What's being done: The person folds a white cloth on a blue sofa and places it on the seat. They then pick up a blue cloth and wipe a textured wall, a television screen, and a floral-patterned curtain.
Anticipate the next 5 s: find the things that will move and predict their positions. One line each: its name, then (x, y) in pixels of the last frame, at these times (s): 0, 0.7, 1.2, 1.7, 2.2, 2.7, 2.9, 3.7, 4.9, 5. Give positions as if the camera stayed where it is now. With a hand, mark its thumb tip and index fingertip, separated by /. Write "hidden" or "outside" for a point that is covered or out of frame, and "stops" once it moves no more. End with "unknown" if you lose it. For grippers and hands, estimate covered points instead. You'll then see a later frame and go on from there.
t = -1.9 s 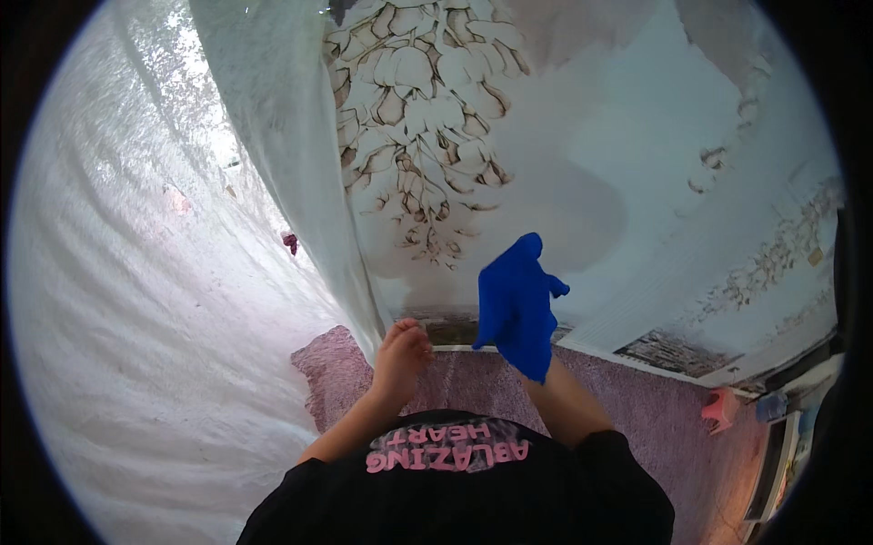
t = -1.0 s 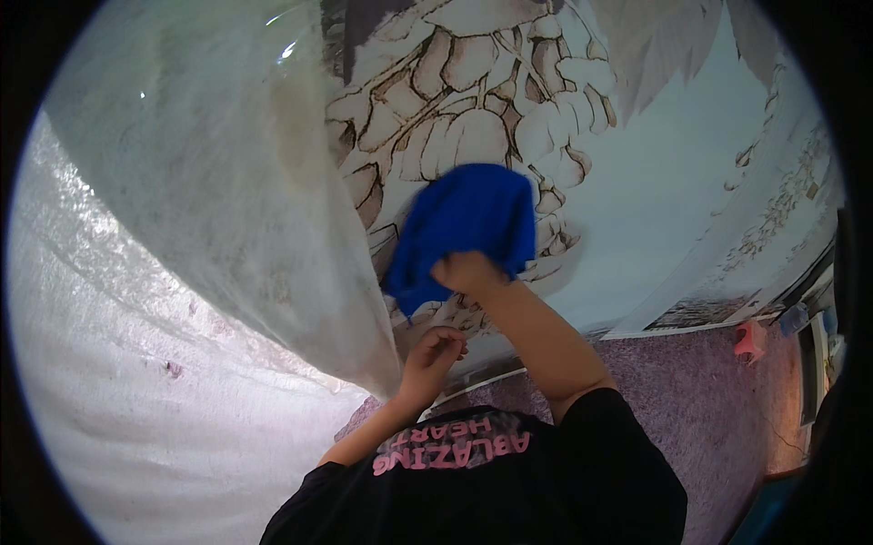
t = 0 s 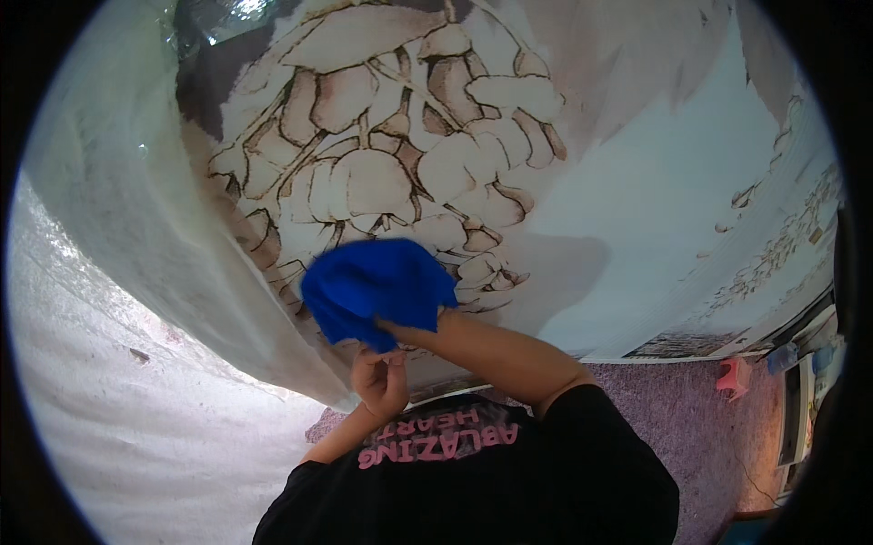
blue cloth: (375, 286) (436, 272) (539, 275) (628, 198) (534, 230) (554, 284) (589, 228) (684, 192) (671, 233) (690, 216)
left hand: (399, 355)/(398, 351) (455, 350)/(459, 347) (520, 339)/(527, 332) (546, 336)/(555, 323) (549, 334)/(540, 304) (541, 338)/(536, 306) (532, 338)/(534, 302) (578, 331)/(588, 300) (652, 316)/(651, 283) (656, 316)/(655, 283)
right hand: (345, 318)/(339, 292) (413, 293)/(406, 255) (499, 293)/(496, 267) (591, 206)/(596, 180) (527, 259)/(533, 221) (526, 300)/(519, 276) (555, 251)/(564, 208) (649, 204)/(670, 163) (650, 257)/(651, 232) (662, 241)/(666, 215)

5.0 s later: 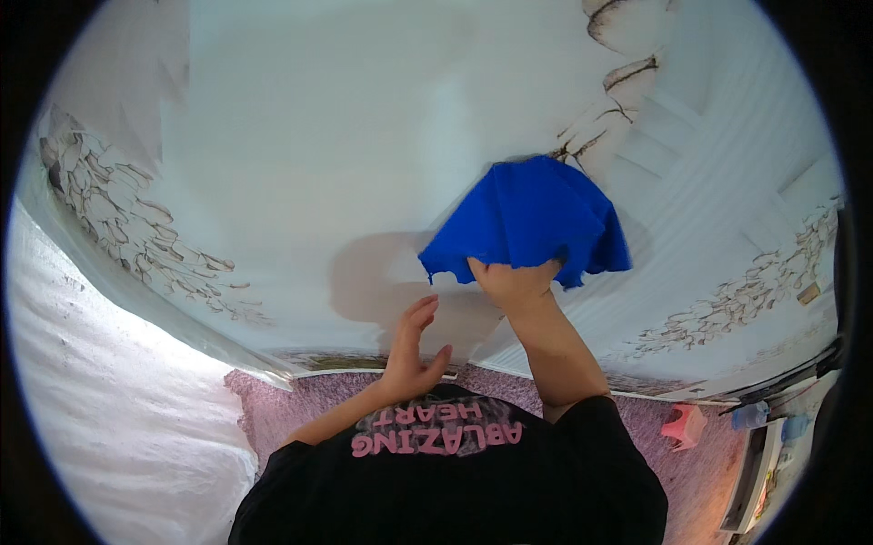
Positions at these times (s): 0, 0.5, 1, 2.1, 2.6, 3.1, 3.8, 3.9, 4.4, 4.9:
blue cloth: (529, 221) (464, 294) (472, 289) (294, 261) (233, 273) (201, 294) (275, 275) (285, 268) (386, 279) (438, 270)
left hand: (444, 346)/(435, 303) (431, 344)/(425, 304) (459, 330)/(473, 308) (333, 264)/(324, 246) (254, 276)/(252, 256) (232, 292)/(233, 277) (291, 284)/(303, 273) (300, 283)/(312, 272) (408, 299)/(421, 279) (455, 276)/(455, 245)
right hand: (466, 250)/(468, 213) (430, 312)/(428, 282) (469, 320)/(459, 306) (322, 324)/(296, 321) (218, 319)/(196, 317) (188, 310)/(172, 308) (230, 309)/(208, 290) (235, 310)/(212, 291) (358, 340)/(341, 309) (462, 366)/(463, 330)

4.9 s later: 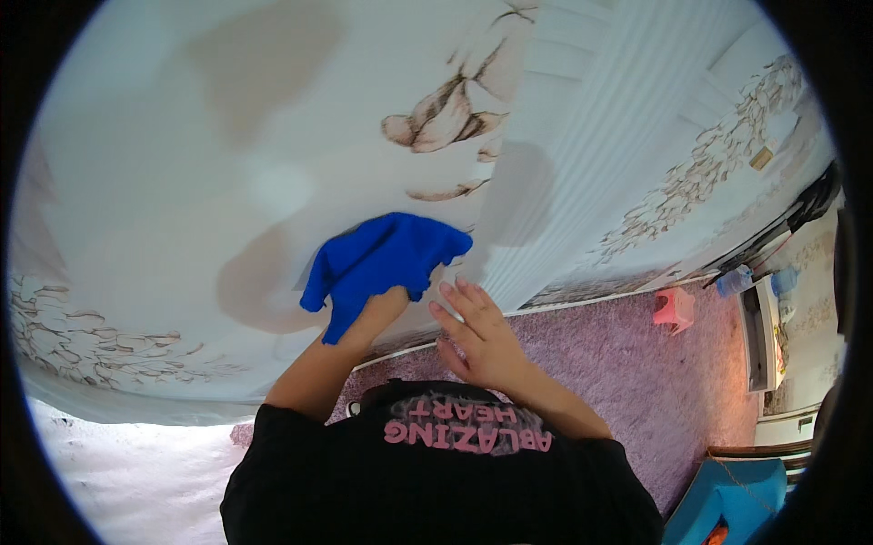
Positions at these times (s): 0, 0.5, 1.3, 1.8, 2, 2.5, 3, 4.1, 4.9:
blue cloth: (382, 262) (441, 266) (465, 242) (452, 176) (440, 242) (447, 194) (474, 174) (523, 172) (527, 137)
left hand: (400, 261)/(389, 231) (486, 282)/(482, 241) (495, 284)/(504, 251) (470, 283)/(488, 273) (491, 275)/(508, 266) (541, 271)/(560, 256) (546, 237)/(560, 230) (511, 223)/(493, 177) (543, 206)/(517, 161)
right hand: (445, 343)/(431, 308) (453, 288)/(476, 234) (464, 229)/(455, 193) (416, 178)/(422, 123) (412, 251)/(404, 223) (433, 206)/(427, 170) (456, 206)/(446, 164) (500, 194)/(498, 162) (500, 170)/(486, 134)

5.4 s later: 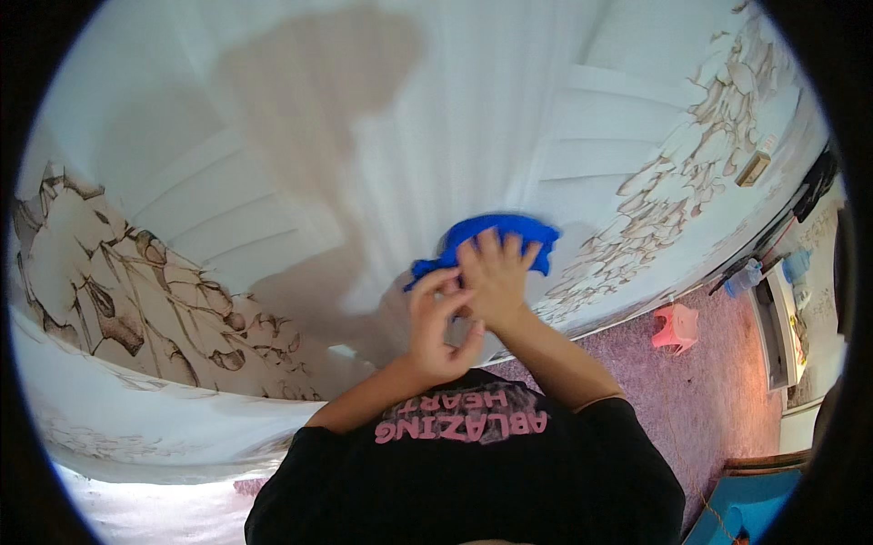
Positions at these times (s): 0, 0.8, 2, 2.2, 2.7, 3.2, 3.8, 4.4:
blue cloth: (488, 245) (520, 257) (403, 320) (456, 284) (482, 289) (491, 271) (542, 237) (552, 231)
left hand: (473, 320)/(469, 290) (517, 329)/(509, 297) (403, 359)/(400, 350) (415, 357)/(416, 350) (436, 348)/(436, 337) (470, 339)/(470, 330) (530, 313)/(535, 303) (545, 307)/(552, 301)
right hand: (449, 273)/(448, 240) (489, 280)/(481, 252) (391, 353)/(370, 331) (431, 308)/(432, 274) (449, 308)/(451, 289) (454, 296)/(454, 274) (497, 265)/(499, 236) (512, 262)/(508, 235)

